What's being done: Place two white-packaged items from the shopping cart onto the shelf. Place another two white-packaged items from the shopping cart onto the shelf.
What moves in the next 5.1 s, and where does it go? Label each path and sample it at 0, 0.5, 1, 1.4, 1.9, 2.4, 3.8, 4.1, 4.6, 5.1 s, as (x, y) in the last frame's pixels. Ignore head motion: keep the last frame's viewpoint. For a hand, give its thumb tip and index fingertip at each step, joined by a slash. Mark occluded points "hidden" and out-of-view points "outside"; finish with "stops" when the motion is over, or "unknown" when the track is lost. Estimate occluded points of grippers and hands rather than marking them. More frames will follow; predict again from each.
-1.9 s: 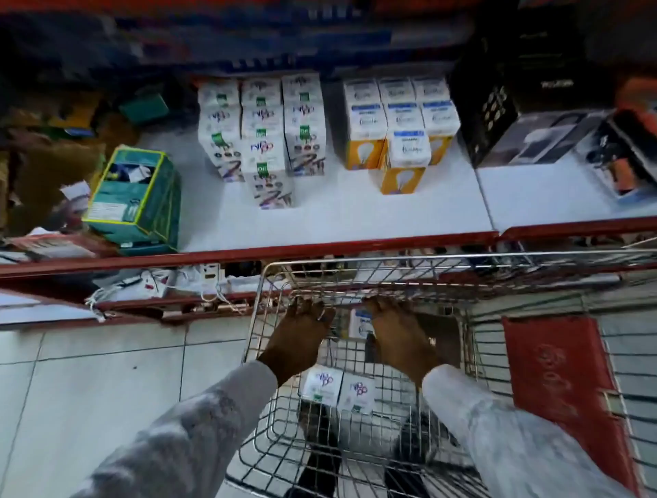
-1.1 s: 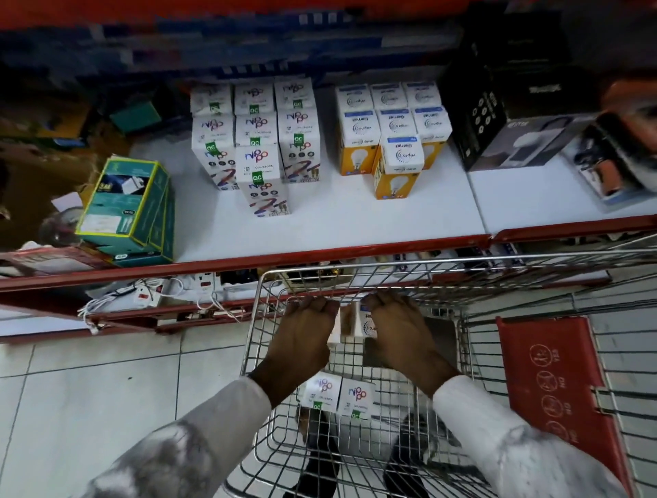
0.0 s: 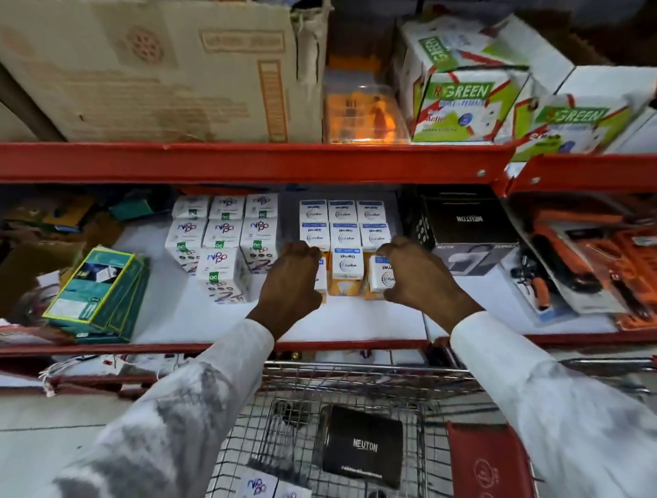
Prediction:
white Nippo box: (257, 486) (257, 486) (257, 486) (257, 486) (257, 486) outside (162, 309) (177, 282) (192, 275) (193, 275)
white Nippo box: (293, 492) (293, 492) (293, 492) (293, 492) (293, 492) outside (254, 296) (253, 275) (258, 270) (258, 271)
left hand: (311, 296)/(316, 258) (317, 288)/(320, 248) (315, 286)/(321, 252) (313, 295)/(321, 259) (276, 449)/(292, 392) outside/(269, 460) (136, 340)/(148, 279) (154, 308)/(166, 259) (171, 292)/(185, 250) (168, 292)/(182, 253)
right hand: (383, 294)/(380, 257) (381, 287)/(374, 252) (384, 283)/(374, 251) (381, 291)/(371, 253) (334, 430)/(332, 385) outside/(291, 478) (237, 334)/(242, 274) (242, 302)/(246, 259) (249, 293)/(254, 256) (254, 290)/(253, 251)

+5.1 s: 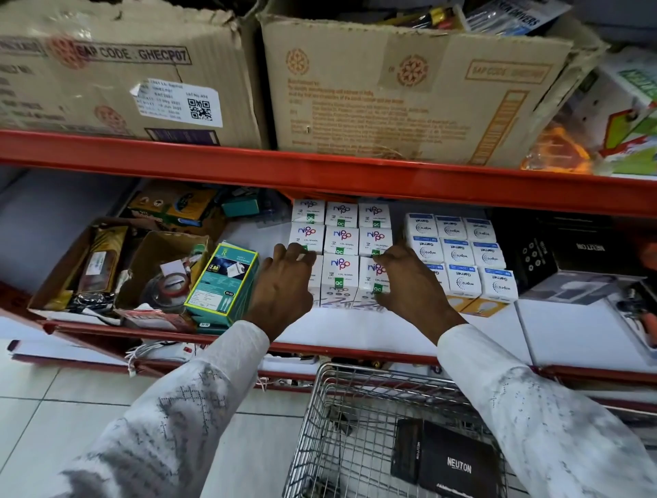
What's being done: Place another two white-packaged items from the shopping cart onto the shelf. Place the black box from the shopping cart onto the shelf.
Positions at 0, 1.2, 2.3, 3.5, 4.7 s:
white Nippo box: (313, 278) (300, 276) stops
black Neuton box: (450, 461) (468, 471) (602, 486) (633, 318) (604, 314)
left hand: (299, 294)/(310, 256) outside/(435, 446) (574, 471)/(548, 458) (623, 326)/(607, 305) (604, 322)/(582, 304)
right hand: (380, 300)/(378, 261) outside/(506, 473) outside outside outside/(646, 310)

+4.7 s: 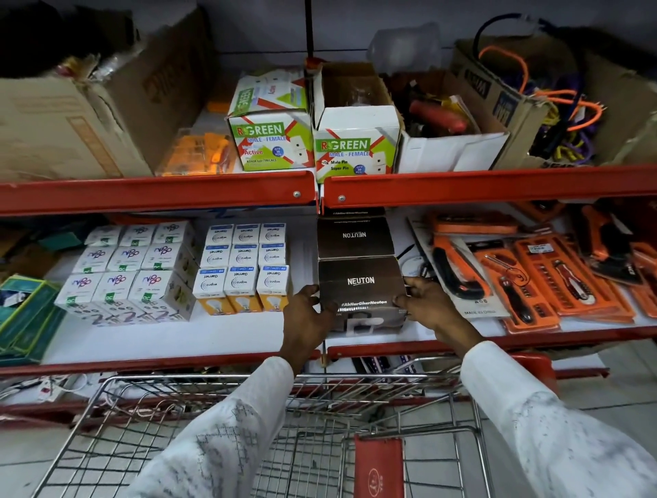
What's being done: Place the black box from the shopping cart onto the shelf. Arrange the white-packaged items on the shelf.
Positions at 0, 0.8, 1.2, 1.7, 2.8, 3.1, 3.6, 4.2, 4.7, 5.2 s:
white and yellow bulb box: (273, 287) (273, 287) (275, 286) (275, 285) (266, 283) (265, 285) (265, 285) (259, 280) (279, 284) (279, 284)
left hand: (332, 299)/(323, 286) (191, 296)/(179, 299) (203, 281)/(192, 281) (207, 279)/(204, 281) (169, 277)/(168, 291) (45, 294)/(41, 297) (64, 292)/(64, 301) (150, 286)/(151, 267) (199, 289)/(197, 278) (207, 287)/(202, 273)
right hand: (392, 303)/(393, 284) (266, 295)/(284, 278) (270, 278)/(286, 278) (271, 280)/(267, 286) (245, 273)/(272, 259) (154, 296)/(181, 281) (153, 295)/(181, 291) (212, 280)/(225, 277) (261, 281)/(279, 266) (266, 282)/(277, 269)

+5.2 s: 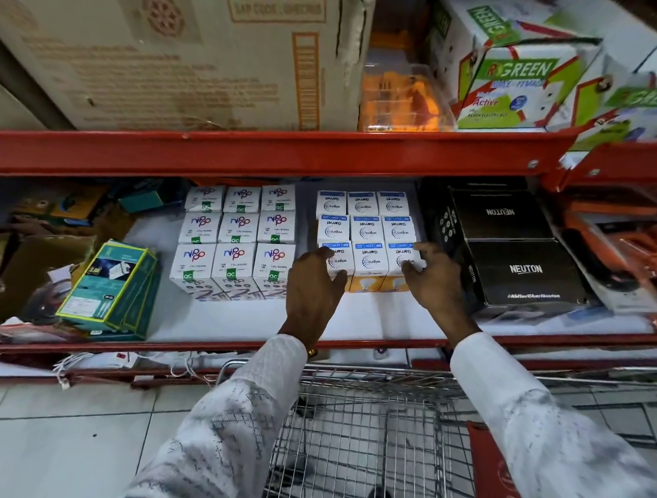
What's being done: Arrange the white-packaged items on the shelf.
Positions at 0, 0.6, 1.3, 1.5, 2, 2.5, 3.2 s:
left hand: (346, 267)/(334, 250) (347, 252)/(333, 226) (348, 214)/(315, 198) (346, 214)/(325, 206) (342, 216)/(325, 201) (191, 265)/(168, 253) (190, 265)/(186, 266)
right hand: (405, 263)/(413, 248) (402, 255)/(406, 245) (400, 249)/(406, 243) (402, 252)/(406, 243) (395, 245)/(412, 231) (282, 259)/(297, 262) (279, 260)/(287, 268)

